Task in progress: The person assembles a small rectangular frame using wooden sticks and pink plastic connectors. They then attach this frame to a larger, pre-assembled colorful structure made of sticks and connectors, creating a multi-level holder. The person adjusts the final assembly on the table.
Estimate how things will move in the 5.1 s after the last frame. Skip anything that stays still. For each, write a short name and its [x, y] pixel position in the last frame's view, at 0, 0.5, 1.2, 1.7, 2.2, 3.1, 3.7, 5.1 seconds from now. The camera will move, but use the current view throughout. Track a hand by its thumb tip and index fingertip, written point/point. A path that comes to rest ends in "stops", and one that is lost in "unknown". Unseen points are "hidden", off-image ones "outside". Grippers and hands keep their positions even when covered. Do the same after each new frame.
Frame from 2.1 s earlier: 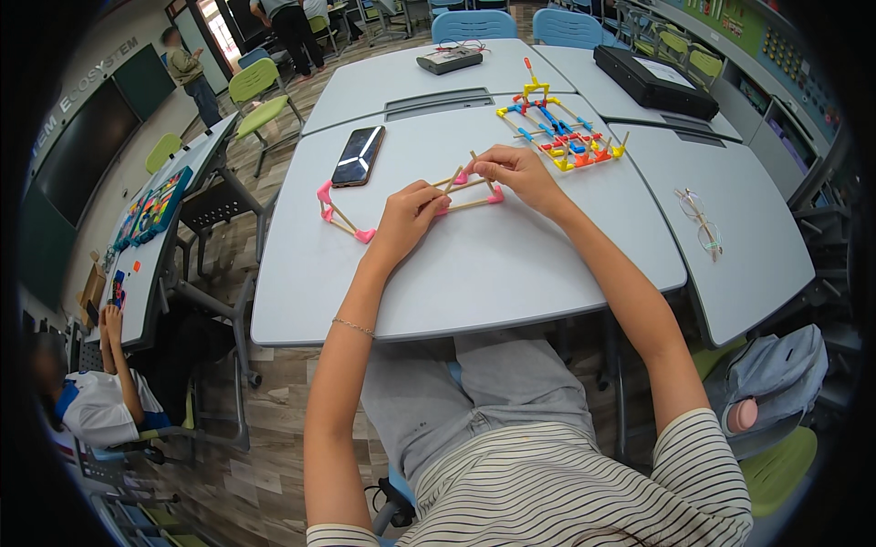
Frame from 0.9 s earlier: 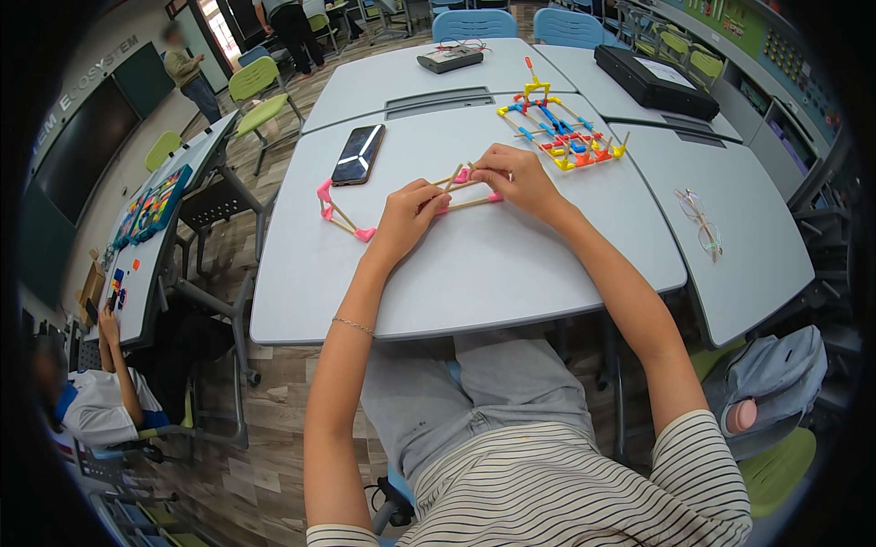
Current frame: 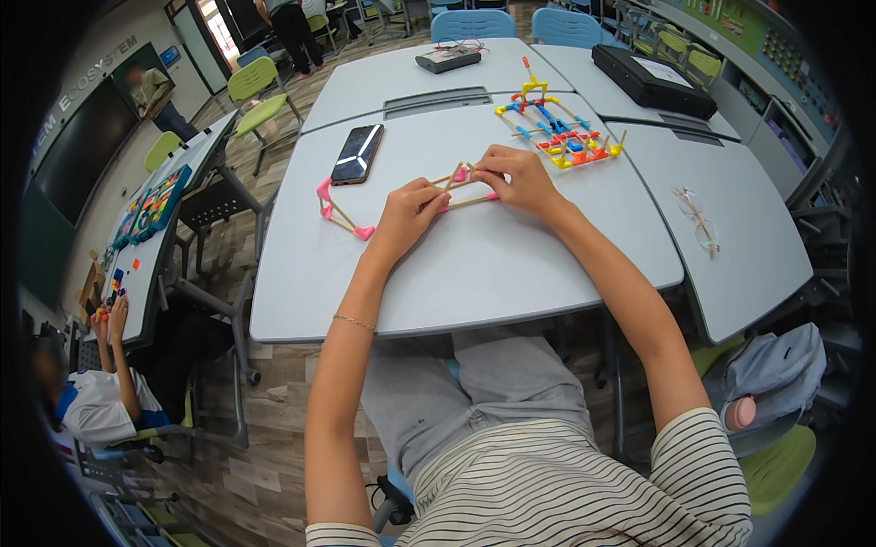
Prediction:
short wooden stick: [450, 179] [454, 177] [447, 174] [448, 175] [442, 170] [443, 168] [431, 156] [435, 160]
short wooden stick: [478, 175] [479, 174] [473, 170] [472, 169] [469, 164] [489, 148] hidden hidden
short wooden stick: [468, 202] [470, 201] [464, 200] [464, 199] [464, 199] [466, 200] [453, 190] [456, 186]
pink plastic connector: [493, 196] [493, 196] [491, 191] [490, 191] [489, 191] [501, 227] stops
left hand: [446, 198]/[445, 195] [448, 198]/[446, 193] [439, 195]/[440, 196] [440, 196]/[441, 196] [438, 192]/[439, 194] [437, 190]/[438, 197] [428, 178]/[430, 192] [434, 182]/[435, 190]
right hand: [477, 176]/[476, 176] [479, 176]/[478, 174] [479, 177]/[479, 172] [479, 176]/[479, 172] [478, 178]/[477, 175] [490, 158]/[487, 161] [468, 188]/[477, 196] [473, 186]/[469, 180]

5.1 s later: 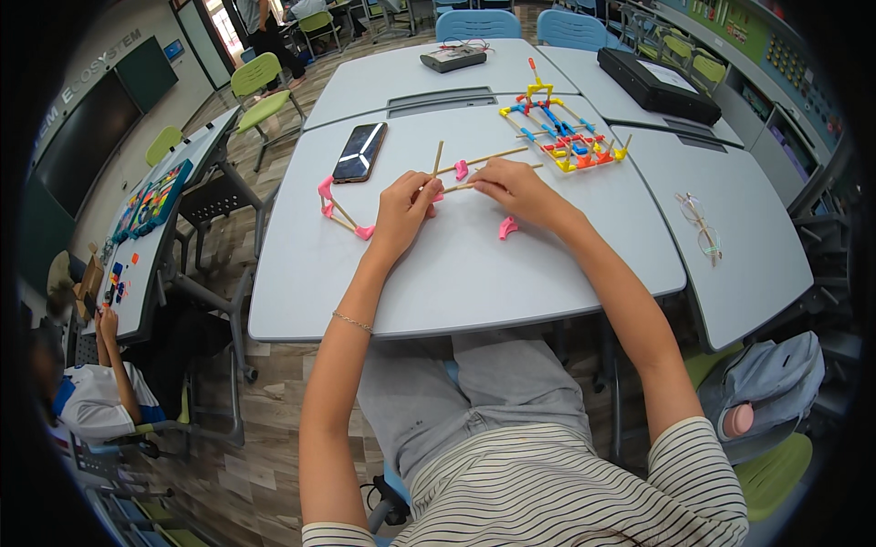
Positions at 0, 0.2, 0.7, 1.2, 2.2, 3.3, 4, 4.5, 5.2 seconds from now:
short wooden stick: [438, 160] [437, 161] [449, 167] [454, 167] [432, 153] [440, 155] [444, 159] [458, 169] [458, 176]
short wooden stick: hidden [456, 201] [458, 201] [468, 207] [467, 212] [507, 197] [517, 169] [513, 174] [513, 180]
short wooden stick: [458, 187] [456, 188] [459, 189] [466, 193] [461, 175] [465, 182] [470, 184] [474, 195] [473, 202]
pink plastic connector: [508, 228] [508, 228] [508, 228] [508, 228] [508, 228] [502, 227] [506, 189] stops
left hand: [437, 183]/[438, 191] [439, 186]/[441, 193] [445, 191]/[446, 195] [450, 201]/[451, 194] [437, 184]/[434, 181] [440, 189]/[437, 186] [440, 190]/[438, 187] [447, 197]/[446, 191] [449, 202]/[447, 198]
right hand: [477, 187]/[472, 181] [468, 200]/[466, 195] [467, 200]/[466, 196] [470, 195]/[469, 192] [482, 220]/[490, 212] [502, 222]/[502, 220] [513, 191]/[510, 183] [508, 196]/[507, 186] [509, 200]/[504, 184]

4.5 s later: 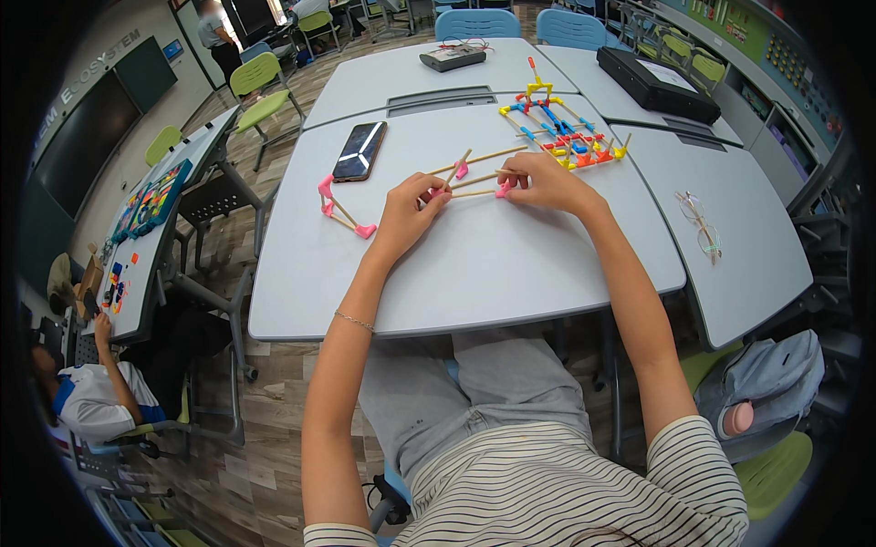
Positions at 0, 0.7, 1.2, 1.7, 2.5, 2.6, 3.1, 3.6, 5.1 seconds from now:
short wooden stick: [512, 172] [513, 178] [513, 179] [512, 179] [504, 183] [498, 174] [496, 165] [489, 175] [483, 175]
left hand: [447, 196]/[445, 190] [449, 201]/[447, 196] [448, 201]/[447, 196] [448, 202]/[447, 197] [450, 213]/[450, 206] [451, 211]/[450, 205] [452, 207]/[450, 201] stops
right hand: [507, 195]/[507, 185] [509, 199]/[503, 183] [507, 200]/[503, 183] [507, 198]/[502, 182] [495, 201]/[493, 195] [490, 190]/[488, 187] [487, 156]/[479, 167] [481, 173]/[483, 184] [478, 177]/[479, 191]

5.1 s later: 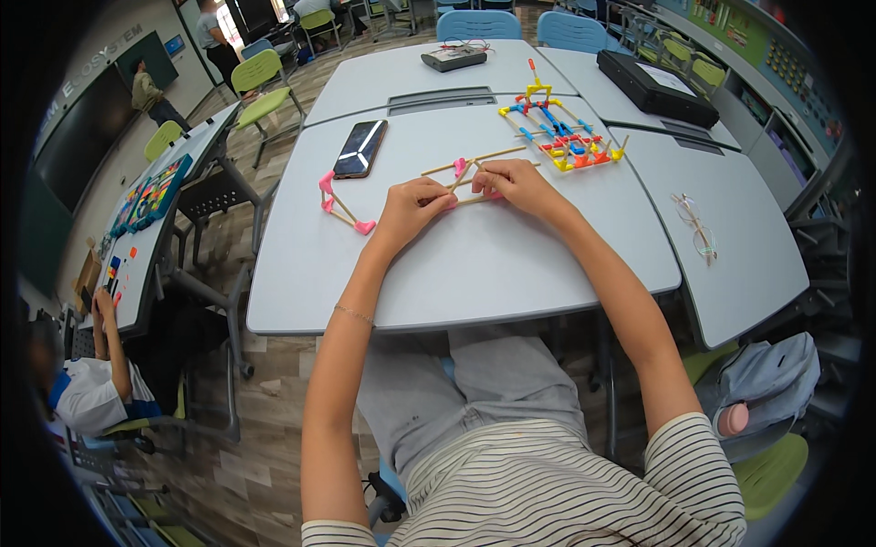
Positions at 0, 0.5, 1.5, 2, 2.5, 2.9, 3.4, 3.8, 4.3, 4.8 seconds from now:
pink plastic connector: [460, 167] [460, 167] [460, 167] [460, 167] [465, 156] [458, 141] [468, 135] [458, 129] [458, 155] [466, 154]
right hand: [476, 176]/[477, 190] [481, 182]/[485, 180] [495, 154]/[495, 157] [464, 157]/[461, 150] [467, 154]/[462, 150] [468, 141]/[455, 133] [475, 137]/[466, 126] [476, 130]/[460, 121] [464, 158]/[453, 145] [474, 157]/[458, 146]

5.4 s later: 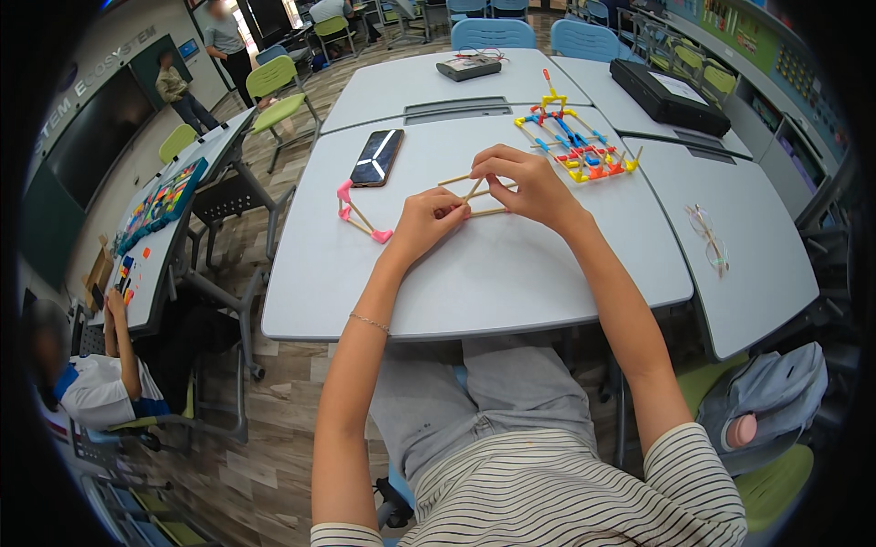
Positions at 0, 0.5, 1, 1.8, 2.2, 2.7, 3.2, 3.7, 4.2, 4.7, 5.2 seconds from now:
short wooden stick: [474, 189] [467, 193] [450, 197] [452, 196] [454, 192] [457, 187] stops
pink plastic connector: [486, 170] [481, 174] [470, 181] [470, 178] [469, 175] [473, 179] [472, 166] [470, 174] [467, 171] [470, 165] [470, 164]
left hand: [464, 210]/[465, 208] [469, 206]/[468, 197] [467, 191]/[470, 182] [465, 191]/[465, 185] [463, 190]/[465, 184] [463, 188]/[465, 187] [460, 192]/[464, 192] [460, 193]/[464, 194] [460, 192]/[464, 193] [460, 191]/[463, 196] [458, 191]/[460, 200]
right hand: [492, 180]/[479, 175] [485, 178]/[477, 165] [477, 182]/[471, 173] [486, 178]/[468, 170] [485, 179]/[469, 170] [481, 177]/[470, 173] [480, 165]/[470, 144] [473, 172]/[464, 161] [475, 177]/[464, 166] [477, 169]/[469, 167] [479, 177]/[477, 185]

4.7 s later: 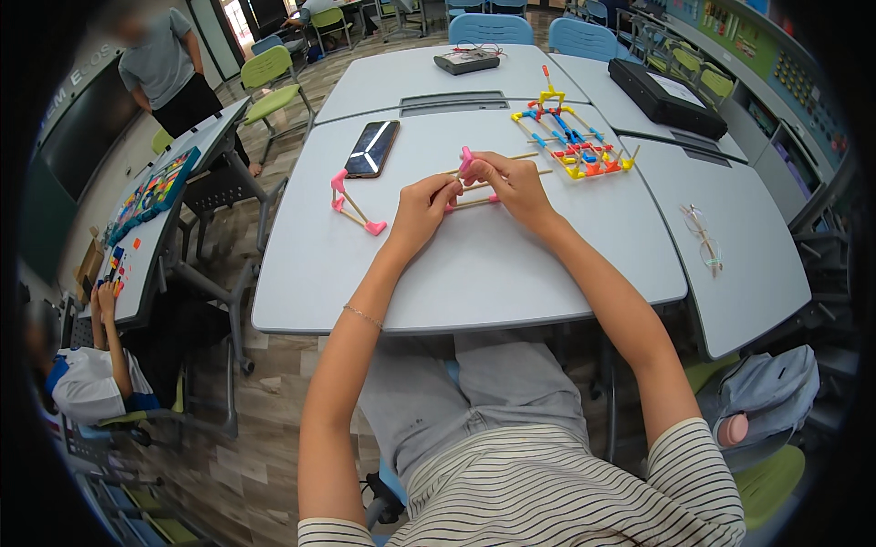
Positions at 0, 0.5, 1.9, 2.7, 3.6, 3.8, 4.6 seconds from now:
short wooden stick: [483, 182] [481, 180] [475, 202] [436, 218] [432, 213] [442, 205] [445, 213]
short wooden stick: [472, 204] [470, 202] [460, 217] [434, 226] [430, 224] [439, 216] [440, 223]
pink plastic connector: [450, 208] [447, 208] hidden [440, 197] [437, 192] [439, 192] [444, 194]
pink plastic connector: [494, 198] [492, 196] [482, 232] [447, 245] [440, 241] [455, 233] [455, 244]
pink plastic connector: [467, 159] [466, 157] [467, 169] [422, 181] [429, 178] [434, 164] [439, 177]
long wooden stick: [543, 172] [543, 172] [493, 179] [506, 179] stops
left hand: [456, 184]/[459, 190] [454, 184]/[456, 193] [452, 185]/[456, 180] [430, 182]/[431, 182] [442, 189]/[438, 186] [438, 190]/[438, 188] [441, 194]/[443, 193]
right hand: [474, 163]/[466, 161] [475, 171]/[473, 178] [499, 177]/[501, 175] [495, 180]/[495, 175] [489, 190]/[490, 186] stops

